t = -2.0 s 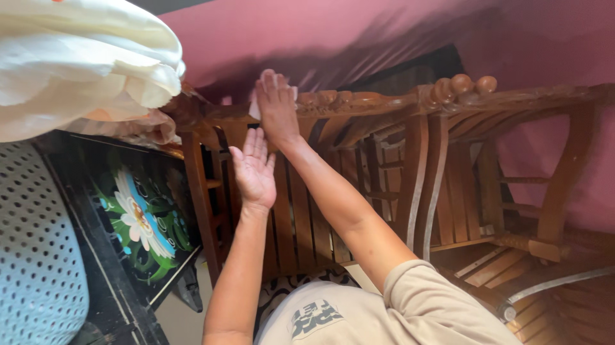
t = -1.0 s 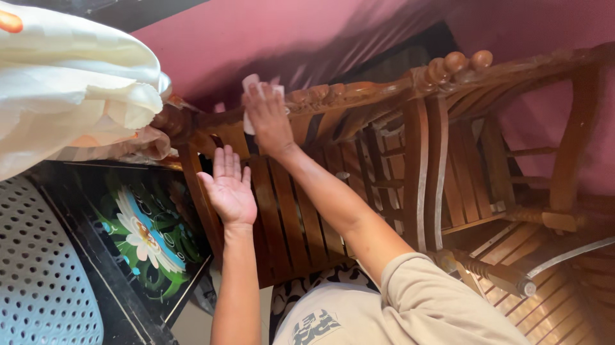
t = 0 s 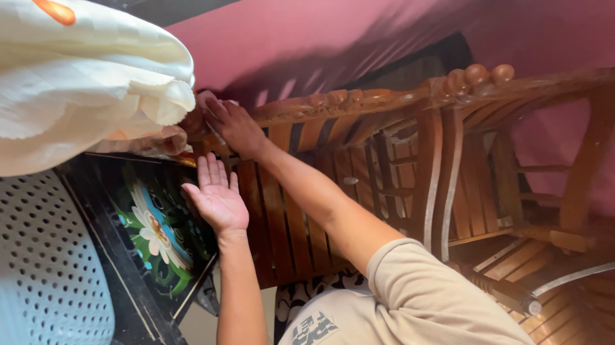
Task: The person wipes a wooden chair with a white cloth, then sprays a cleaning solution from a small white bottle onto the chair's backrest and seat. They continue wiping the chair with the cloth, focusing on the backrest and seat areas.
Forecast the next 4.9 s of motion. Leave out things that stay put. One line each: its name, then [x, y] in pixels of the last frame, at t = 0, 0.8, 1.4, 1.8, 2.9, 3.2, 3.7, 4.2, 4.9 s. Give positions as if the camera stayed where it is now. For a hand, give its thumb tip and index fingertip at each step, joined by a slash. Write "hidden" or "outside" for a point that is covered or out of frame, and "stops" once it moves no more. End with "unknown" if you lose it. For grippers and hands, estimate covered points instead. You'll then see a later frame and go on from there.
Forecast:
white cleaning cloth: [213, 111] [279, 102] [316, 94] [332, 98] [364, 86] [365, 92] [384, 91] [402, 97] [405, 95]
left hand: [183, 187]/[203, 155] [233, 176]/[248, 148] [263, 173]/[275, 145] [281, 170]/[290, 144] [308, 168]/[312, 142] [313, 165]/[315, 141] [332, 157]/[335, 134] [350, 159]/[350, 138] [345, 162]/[346, 138]
right hand: [223, 130]/[208, 111] [287, 115]/[277, 97] [324, 108]/[317, 91] [343, 110]/[336, 89] [367, 97]/[361, 81] [369, 106]/[362, 87] [386, 108]/[384, 85] [405, 114]/[402, 91] [401, 110]/[403, 89]

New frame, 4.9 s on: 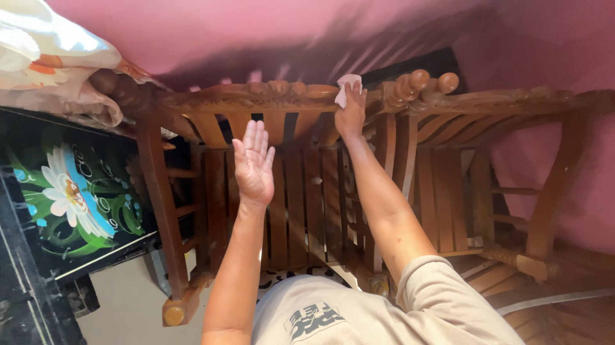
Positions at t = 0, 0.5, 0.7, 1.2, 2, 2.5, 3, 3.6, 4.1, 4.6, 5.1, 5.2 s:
white cleaning cloth: [348, 89] [326, 89] [312, 86] [290, 85] [222, 85] [169, 94] [213, 108] [214, 110] [163, 99] [172, 104] [234, 108] [227, 104]
left hand: [232, 142]/[254, 121] [245, 129]/[269, 109] [237, 126]/[262, 106] [202, 134]/[232, 113] [129, 143]/[168, 119] [94, 164]/[133, 136] [110, 151]/[150, 126] [112, 157]/[148, 134] [117, 163]/[150, 140] [116, 159]/[152, 137] [119, 167]/[155, 144] [119, 166]/[154, 143]
right hand: [343, 104]/[347, 83] [320, 107]/[325, 81] [312, 107]/[311, 78] [287, 101]/[287, 77] [223, 104]/[209, 79] [170, 121]/[156, 101] [239, 122]/[221, 117] [237, 125]/[220, 118] [169, 122]/[143, 116] [191, 131]/[176, 119] [250, 125]/[243, 121] [244, 128]/[233, 119]

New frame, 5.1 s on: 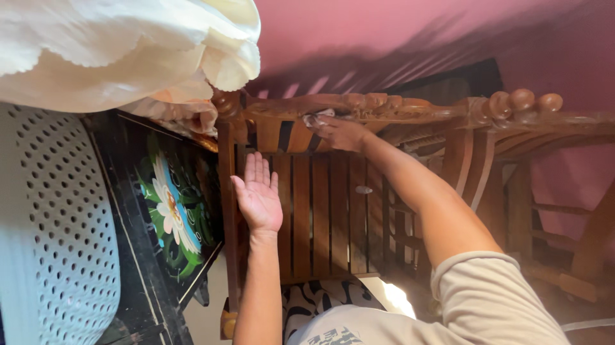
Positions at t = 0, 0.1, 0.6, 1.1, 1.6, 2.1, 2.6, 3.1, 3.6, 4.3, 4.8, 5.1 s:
white cleaning cloth: [317, 118] [311, 114] [273, 108] [398, 129] [429, 141] [420, 147] [417, 163] [432, 133] [374, 129] [398, 129] [430, 129] [416, 131]
left hand: [230, 178]/[253, 153] [231, 177]/[252, 152] [238, 177]/[261, 153] [293, 171]/[310, 150] [331, 163]/[340, 148] [325, 158]/[336, 145] [339, 158]/[346, 145] [338, 161]/[346, 147] [322, 156]/[335, 140] [327, 150]/[338, 134] [317, 150]/[327, 133] [306, 153]/[318, 137]
right hand: [332, 137]/[324, 131] [326, 140]/[316, 129] [285, 137]/[275, 127] [385, 145]/[380, 131] [431, 146]/[443, 139] [441, 157]/[428, 140] [419, 164]/[422, 161] [422, 130]/[429, 127] [365, 130]/[368, 128] [408, 126]/[409, 123] [428, 128]/[437, 125] [407, 130]/[423, 128]

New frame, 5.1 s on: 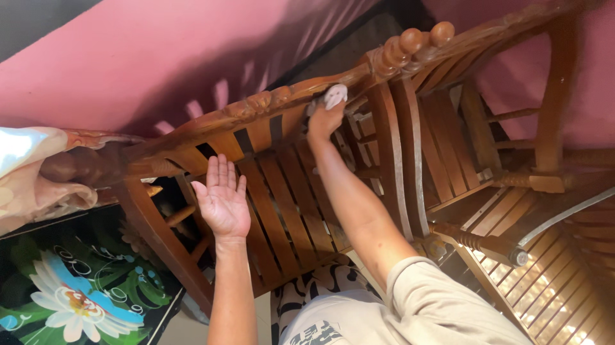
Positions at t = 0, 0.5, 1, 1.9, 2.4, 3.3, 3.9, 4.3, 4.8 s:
white cleaning cloth: [332, 99] [278, 120] [224, 134] [288, 113] [316, 102] [346, 88] [291, 107] [262, 119] [207, 142]
left hand: [192, 184]/[215, 155] [173, 197]/[197, 165] [159, 205]/[182, 171] [217, 166]/[235, 136] [239, 156]/[254, 130] [213, 187]/[233, 159] [165, 216]/[189, 181] [142, 238]/[164, 201] [120, 270]/[141, 230]
right hand: [321, 101]/[337, 92] [267, 124]/[281, 111] [223, 130]/[224, 127] [302, 102]/[297, 100] [328, 91]/[323, 87] [334, 91]/[346, 82] [274, 112]/[290, 98] [243, 125]/[261, 111] [191, 149]/[200, 139]

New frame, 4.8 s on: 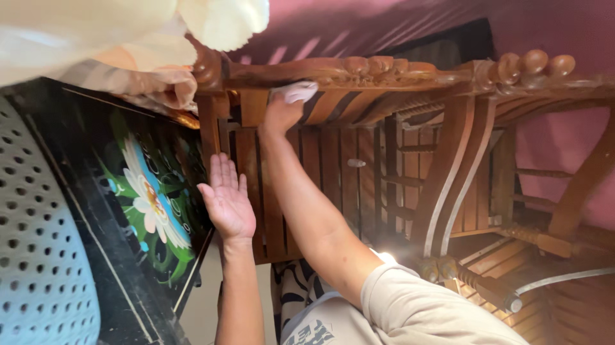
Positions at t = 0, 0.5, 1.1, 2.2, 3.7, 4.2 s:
white cleaning cloth: [296, 92] [250, 95] [330, 94] [448, 85] [443, 72] [430, 61]
left hand: [199, 186]/[215, 155] [204, 178]/[222, 147] [281, 143]/[295, 115] [412, 127]/[412, 106] [391, 120]/[398, 99] [383, 122]/[390, 99]
right hand: [278, 93]/[289, 87] [251, 88]/[254, 80] [337, 90]/[341, 80] [447, 91]/[453, 76] [433, 92]/[452, 59] [423, 77]/[424, 41]

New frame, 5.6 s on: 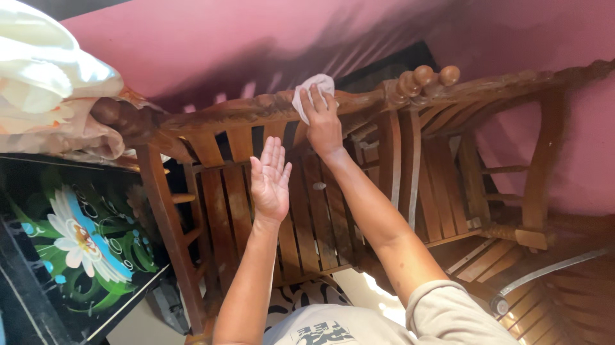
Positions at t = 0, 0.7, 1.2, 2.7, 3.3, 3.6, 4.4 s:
white cleaning cloth: [313, 96] [310, 92] [314, 99] [253, 93] [214, 112] [189, 126] [162, 162]
right hand: [314, 116]/[303, 91] [313, 94]/[301, 83] [312, 117]/[304, 93] [259, 105]/[247, 88] [214, 116]/[202, 102] [195, 135]/[182, 115] [172, 179]/[147, 164]

